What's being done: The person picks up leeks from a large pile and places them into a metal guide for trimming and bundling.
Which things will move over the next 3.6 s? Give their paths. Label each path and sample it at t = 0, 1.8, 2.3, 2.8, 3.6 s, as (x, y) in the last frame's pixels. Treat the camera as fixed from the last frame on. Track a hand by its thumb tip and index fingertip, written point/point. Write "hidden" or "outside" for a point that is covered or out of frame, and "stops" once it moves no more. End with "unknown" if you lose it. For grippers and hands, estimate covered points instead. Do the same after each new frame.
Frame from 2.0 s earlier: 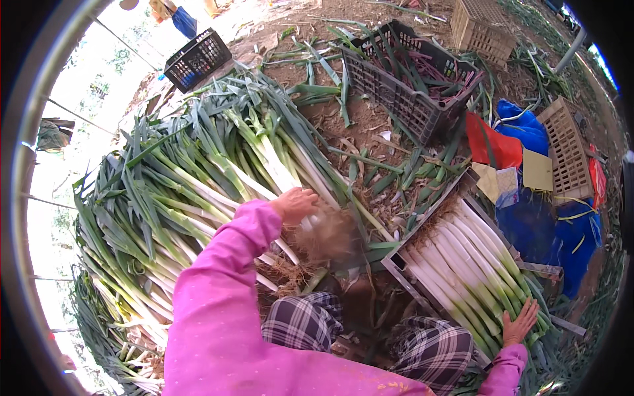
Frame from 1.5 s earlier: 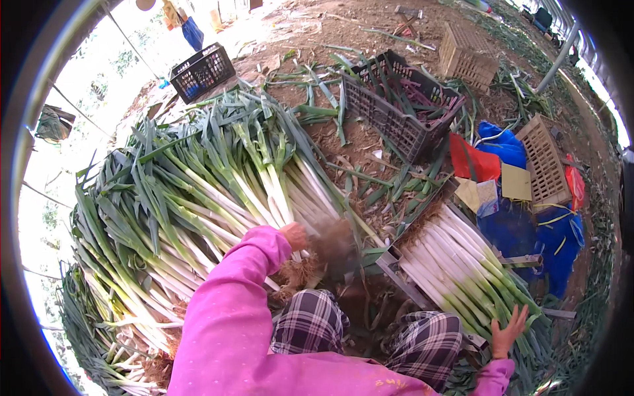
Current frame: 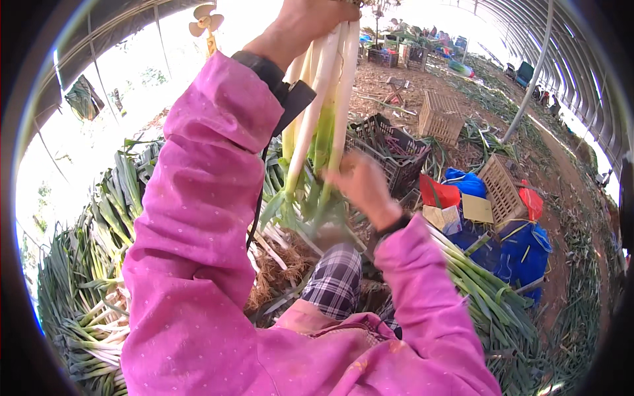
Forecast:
bunch of leeks: (317, 114) (383, 115) hidden (557, 234) (442, 252)
right hand: (322, 178)/(342, 157) (366, 226)/(403, 201) unknown

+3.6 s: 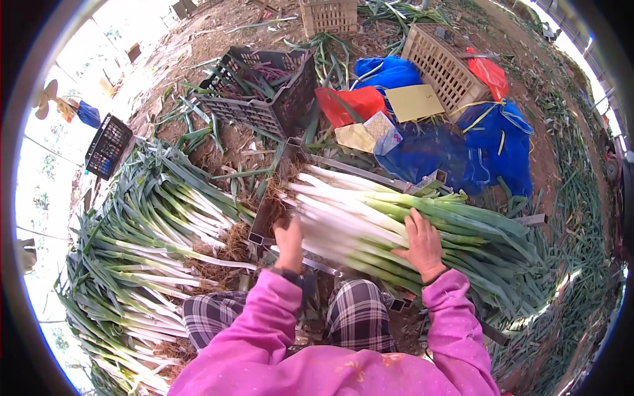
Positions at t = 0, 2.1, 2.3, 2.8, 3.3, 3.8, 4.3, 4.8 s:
bunch of leeks: (369, 210) (389, 218) (385, 216) (394, 215) (363, 211) stops
thin leek: hidden hidden hidden hidden (237, 209) (259, 212) (214, 163) (214, 163)
left hand: (294, 210)/(292, 211) (331, 205)/(332, 181) (330, 207)/(326, 179) (334, 206)/(324, 181) (210, 190)/(213, 186) (270, 217)/(271, 216) (183, 197)/(184, 193) (225, 224)/(230, 214)
right hand: (397, 247)/(407, 218) (447, 244)/(458, 222) (444, 246)/(455, 225) (422, 232)/(439, 207) (428, 246)/(444, 213) (433, 252)/(450, 215) stops

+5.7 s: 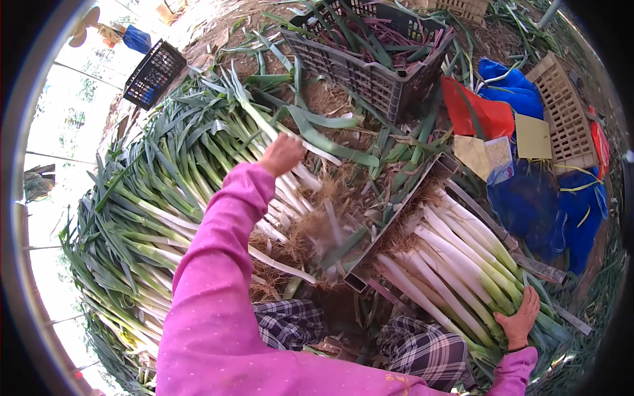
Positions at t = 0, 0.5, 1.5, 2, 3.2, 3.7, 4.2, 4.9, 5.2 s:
bunch of leeks: (269, 148) (267, 159) (261, 149) (112, 213) hidden (489, 279) (476, 269) (483, 273) (497, 292)
left hand: (292, 154)/(297, 147) (297, 194)/(302, 191) (289, 197)/(298, 187) unknown
right hand: (501, 314)/(529, 287) (501, 314)/(527, 285) (498, 311)/(527, 285) (483, 293)/(527, 254) unknown

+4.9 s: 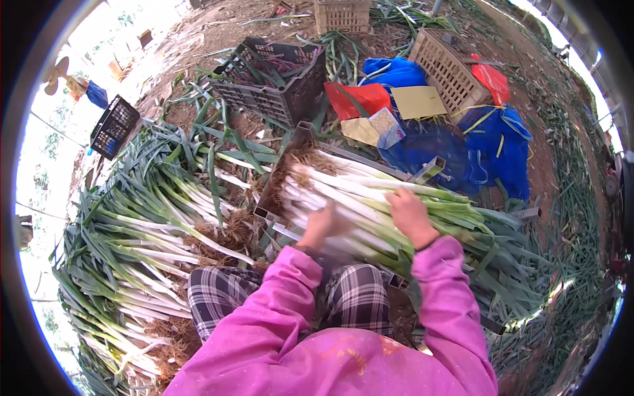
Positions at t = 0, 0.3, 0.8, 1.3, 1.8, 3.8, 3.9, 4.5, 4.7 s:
bunch of leeks: (378, 202) (385, 202) (397, 215) (384, 203) (396, 204) (359, 199) stops
left hand: (326, 199)/(330, 210) (340, 205)/(341, 197) (340, 213)/(347, 198) (318, 199)/(324, 184) (350, 193)/(349, 178) (212, 209)/(208, 209) (219, 213)/(214, 212) (252, 181)/(254, 178) (263, 174)/(264, 172)
right hand: (390, 205)/(387, 196) (435, 192)/(436, 177) (406, 289)/(408, 278) (419, 277)/(431, 268) (432, 228)/(443, 216) (418, 259)/(425, 209) (419, 260)/(427, 210) (420, 268)/(432, 215) unknown

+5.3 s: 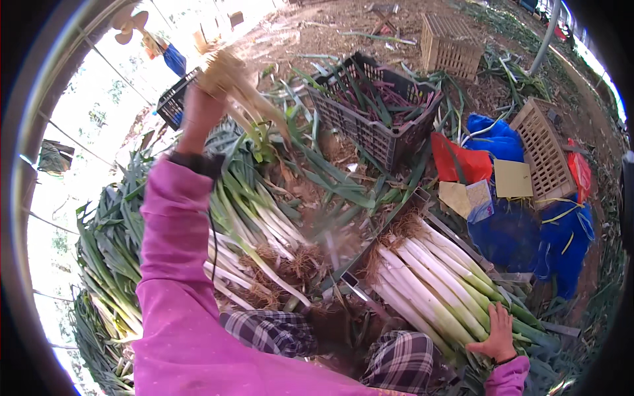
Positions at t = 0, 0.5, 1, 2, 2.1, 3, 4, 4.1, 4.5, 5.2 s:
small bunch of leeks: (256, 117) (211, 85) (127, 236) hidden hidden (463, 281) (488, 311) (488, 311) (488, 311) hidden
single long leek: hidden hidden hidden hidden hidden hidden (514, 301) (516, 288) (492, 291) (490, 286)
right hand: (468, 347)/(494, 305) (462, 331)/(489, 292) (269, 261)/(276, 238) unknown

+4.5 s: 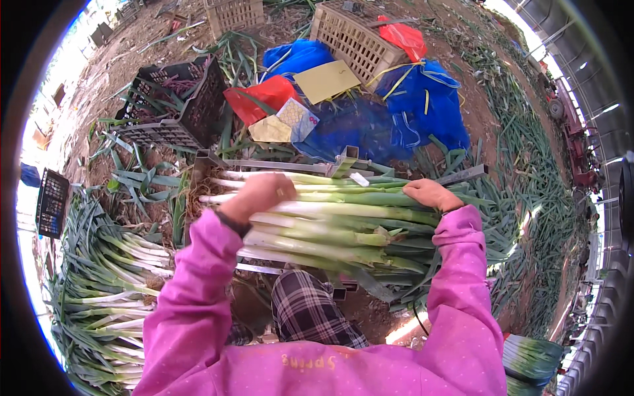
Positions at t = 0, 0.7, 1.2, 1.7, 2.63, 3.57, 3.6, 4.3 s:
single long leek: (342, 188) (330, 186) (330, 176) (307, 176) stops
left hand: (289, 199)/(286, 191) (285, 182)/(287, 169) (280, 181)/(289, 163) (252, 173)/(256, 167) (244, 185)/(246, 177) (243, 183)/(240, 174) (243, 182)/(239, 173) (242, 179)/(241, 177)
right hand: (403, 189)/(404, 189) (407, 215)/(399, 191) (399, 188)/(391, 170) (376, 191)/(380, 182) (361, 186)/(365, 177) (468, 189)/(470, 183) (448, 189)/(449, 177) (381, 201)/(383, 192)

